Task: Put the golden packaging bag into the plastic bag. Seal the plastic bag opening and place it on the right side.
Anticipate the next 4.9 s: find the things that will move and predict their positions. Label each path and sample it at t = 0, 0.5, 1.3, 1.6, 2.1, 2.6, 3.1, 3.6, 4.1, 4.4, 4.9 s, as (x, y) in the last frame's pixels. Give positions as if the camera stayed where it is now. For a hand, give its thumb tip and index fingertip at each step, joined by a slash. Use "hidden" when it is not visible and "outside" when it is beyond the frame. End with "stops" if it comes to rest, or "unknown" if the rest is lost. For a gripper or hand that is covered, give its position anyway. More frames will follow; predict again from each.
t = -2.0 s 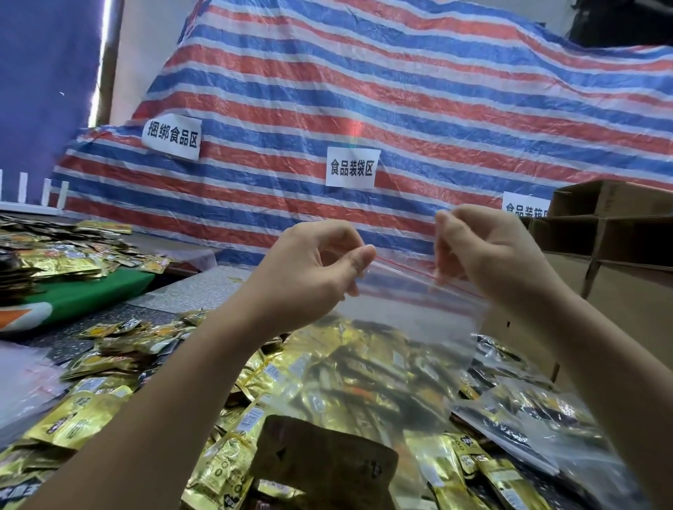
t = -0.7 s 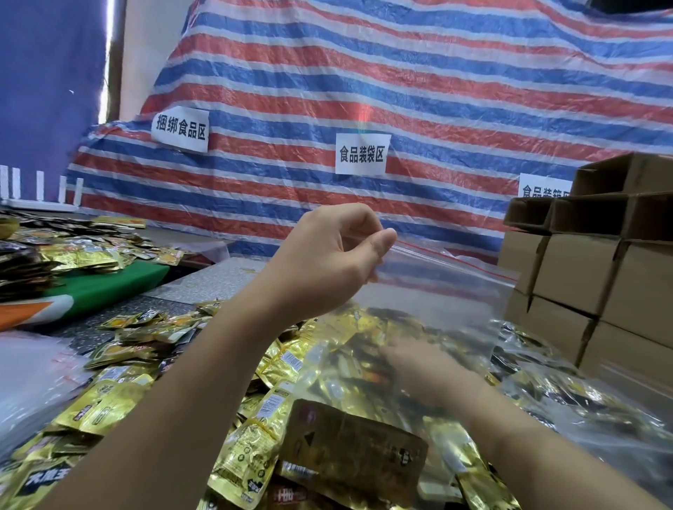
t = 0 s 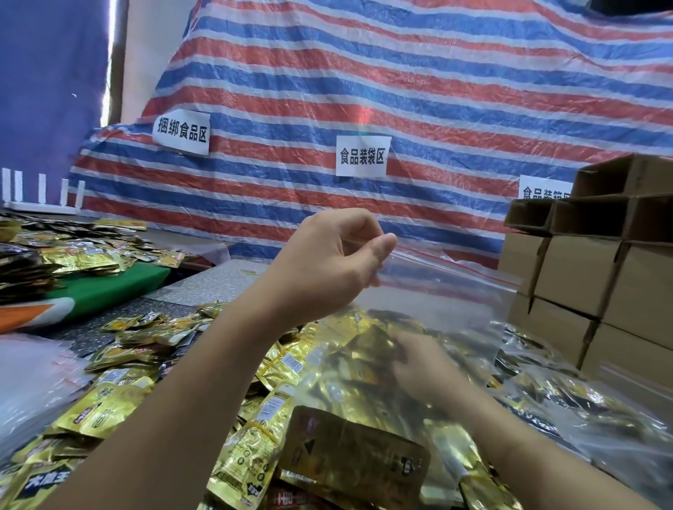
clear zip plastic bag: (400, 368) (396, 373) (398, 370) (401, 368) (399, 369) (402, 372) (406, 377) (410, 382) stops
bundle of golden packets: (373, 355) (449, 233) (478, 190) (464, 220) (466, 259) (458, 287) (461, 304) (459, 325) (413, 408) (380, 455) (391, 454)
golden packet bundle with dark print: (353, 457) (355, 459) (356, 458) (358, 454) (357, 453) (358, 458) (360, 460) (363, 467) (356, 472) (315, 451) (324, 444)
left hand: (390, 238)/(381, 258) (394, 241)/(384, 261) (392, 240)/(388, 261) (395, 241)/(391, 260) (392, 238)/(387, 256) (402, 237)/(394, 260) (409, 245)/(397, 263) (410, 256)/(390, 266) (414, 250)/(393, 263) (408, 243)/(391, 258) (409, 245)/(391, 254)
right hand: (400, 359)/(384, 347) (441, 226)/(436, 224) (492, 183)/(466, 175) (478, 215)/(454, 207) (470, 257)/(441, 233) (450, 280)/(438, 278) (459, 285)/(445, 295) (451, 306)/(445, 315) (415, 306)/(441, 317) (417, 256)/(434, 304) (422, 265)/(437, 248)

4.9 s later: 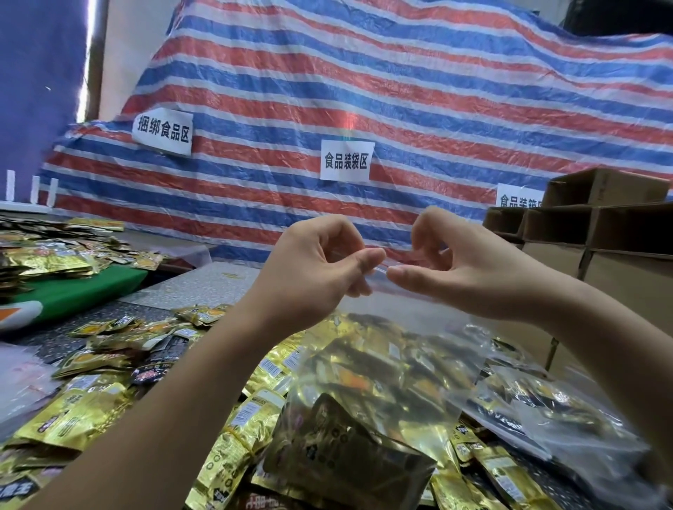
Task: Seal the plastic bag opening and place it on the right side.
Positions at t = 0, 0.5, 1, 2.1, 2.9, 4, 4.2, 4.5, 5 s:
clear zip plastic bag: (379, 384) (387, 383) (408, 371) (377, 376) (381, 375) (381, 376) (377, 374) (364, 364) (355, 348)
bundle of golden packets: (360, 454) (372, 453) (400, 439) (354, 443) (362, 443) (362, 445) (355, 444) (341, 431) (319, 411)
golden packet bundle with dark print: (294, 447) (308, 442) (340, 428) (288, 421) (295, 419) (299, 428) (298, 429) hidden hidden
left hand: (381, 252)/(365, 260) (384, 249)/(373, 238) (371, 246)/(380, 261) (378, 237)/(387, 248) (377, 239)/(390, 252) (369, 243)/(379, 262) (363, 239)/(373, 257) (347, 224)/(359, 243) (318, 206)/(330, 222)
right hand: (391, 272)/(408, 255) (390, 276)/(421, 296) (412, 256)/(437, 282) (378, 249)/(384, 266) (381, 251)/(388, 269) (384, 264)/(390, 281) (393, 268)/(398, 286) (415, 277)/(422, 296) (424, 290)/(428, 306)

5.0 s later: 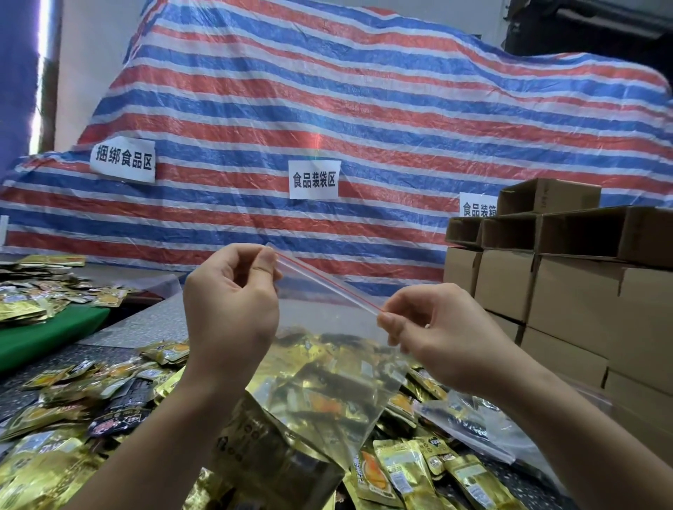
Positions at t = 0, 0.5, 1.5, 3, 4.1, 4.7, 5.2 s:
clear zip plastic bag: (310, 381) (384, 358) hidden outside (361, 331) (472, 362) (484, 373)
bundle of golden packets: (276, 450) (328, 462) hidden outside (363, 352) (458, 379) (466, 383)
left hand: (267, 244)/(279, 259) (277, 243)/(290, 257) (283, 217)/(300, 232) (346, 361)/(349, 375) (252, 378)/(265, 389) (274, 439)/(273, 460) (270, 441)/(274, 459)
right hand: (374, 316)/(378, 331) (403, 318)/(405, 332) (396, 293)/(403, 309) (337, 491)/(335, 416) (389, 395)/(409, 348) (454, 371)/(482, 373) (509, 362)/(501, 366)

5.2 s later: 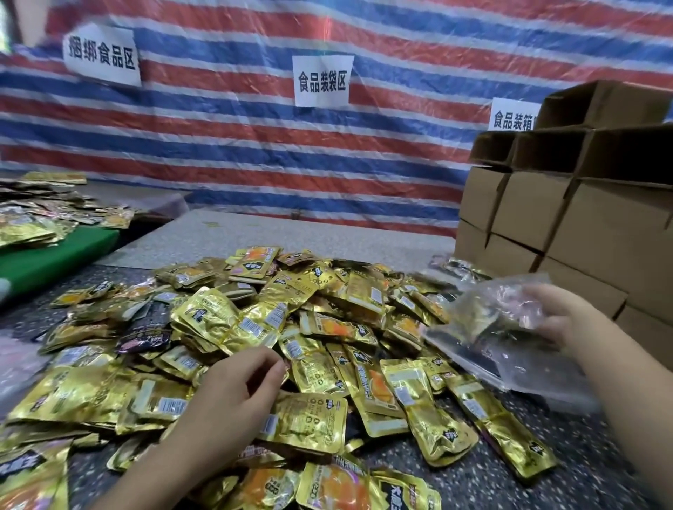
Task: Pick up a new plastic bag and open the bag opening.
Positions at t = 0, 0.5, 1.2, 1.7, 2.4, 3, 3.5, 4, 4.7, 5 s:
clear zip plastic bag: (500, 310) (500, 320) (519, 382) stops
bundle of golden packets: (478, 318) (470, 326) (463, 341) stops
clear zip plastic bag: hidden hidden hidden hidden outside (46, 390) (164, 365) (199, 362) (294, 320) (297, 328)
left hand: (283, 366)/(288, 382) (281, 363)/(286, 378) (84, 319)/(82, 324) (3, 350)/outside outside (41, 268)/(61, 304) (221, 370)/(247, 339) (244, 359)/(250, 367) (286, 337)/(274, 352) (287, 324)/(284, 356)
right hand: (521, 293)/(512, 297) (524, 295)/(541, 258) (451, 273)/(461, 280) (260, 236)/(275, 221) (222, 282)/(235, 271) (199, 283)/(191, 295) (242, 321)/(231, 334) (263, 322)/(248, 347) (284, 320)/(272, 335) (287, 316)/(279, 337)

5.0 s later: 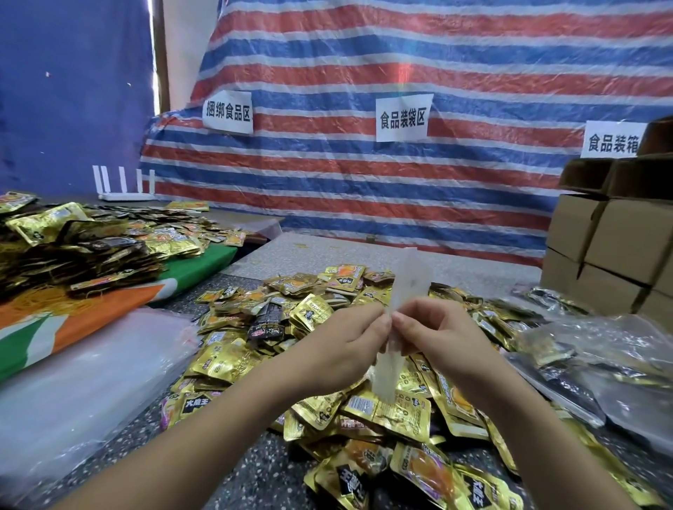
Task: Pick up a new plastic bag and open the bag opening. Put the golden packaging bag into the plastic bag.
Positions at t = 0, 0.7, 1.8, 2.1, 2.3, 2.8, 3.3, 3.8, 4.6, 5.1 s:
clear zip plastic bag: (400, 324) (416, 323) (422, 364) (438, 374) (440, 380) (442, 369) (443, 368) (424, 372) (397, 384) (453, 345)
bundle of gold and orange packets: hidden hidden hidden hidden hidden hidden hidden hidden (465, 401) (454, 338)
left hand: (395, 318)/(390, 343) (407, 320)/(409, 340) (356, 299)/(352, 321) (387, 307)/(376, 330) (391, 313)/(377, 335) (377, 298)/(371, 315) (409, 325)/(398, 344) (389, 294)/(371, 321) (355, 276)/(333, 301) (368, 318)/(341, 319)
right hand: (390, 315)/(384, 330) (412, 318)/(404, 330) (454, 322)/(463, 341) (432, 303)/(445, 310) (439, 292)/(459, 317) (456, 298)/(463, 323) (457, 287)/(455, 314) (451, 294)/(435, 295) (442, 329)/(421, 328) unknown

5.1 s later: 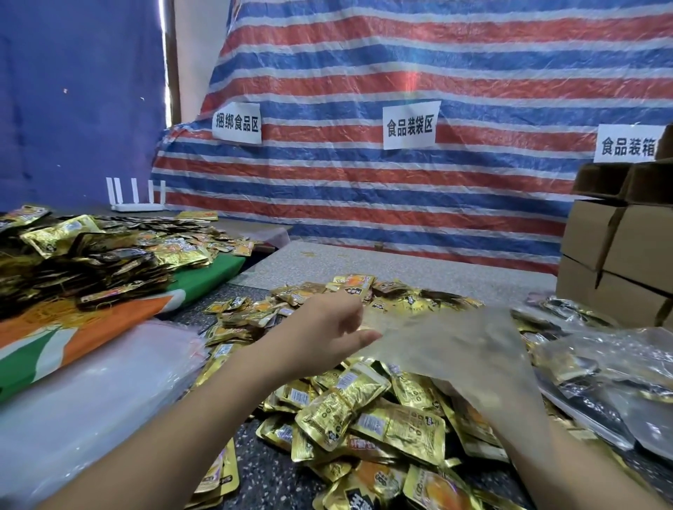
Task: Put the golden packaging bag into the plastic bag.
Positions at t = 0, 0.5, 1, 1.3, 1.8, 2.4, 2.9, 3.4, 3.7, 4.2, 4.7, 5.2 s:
clear zip plastic bag: (468, 363) (448, 369) (452, 400) (447, 417) (465, 404) (498, 367) (508, 369) (482, 351) (462, 379) (403, 398) (422, 349) (417, 363)
bundle of gold and orange packets: (468, 353) (458, 300) (474, 240) (456, 265) (447, 308) (435, 325) (436, 331) (441, 326) (439, 331) (433, 335) (416, 395) (404, 434)
left hand: (378, 333)/(350, 334) (368, 364)/(352, 340) (396, 361)/(378, 330) (403, 358)/(379, 325) (399, 352)/(373, 321) (376, 316)/(386, 302) (406, 298)/(423, 289) (403, 267)/(416, 258) (401, 267)/(415, 261) (388, 252)/(402, 248) (387, 232)/(395, 229) (388, 255)/(402, 273)

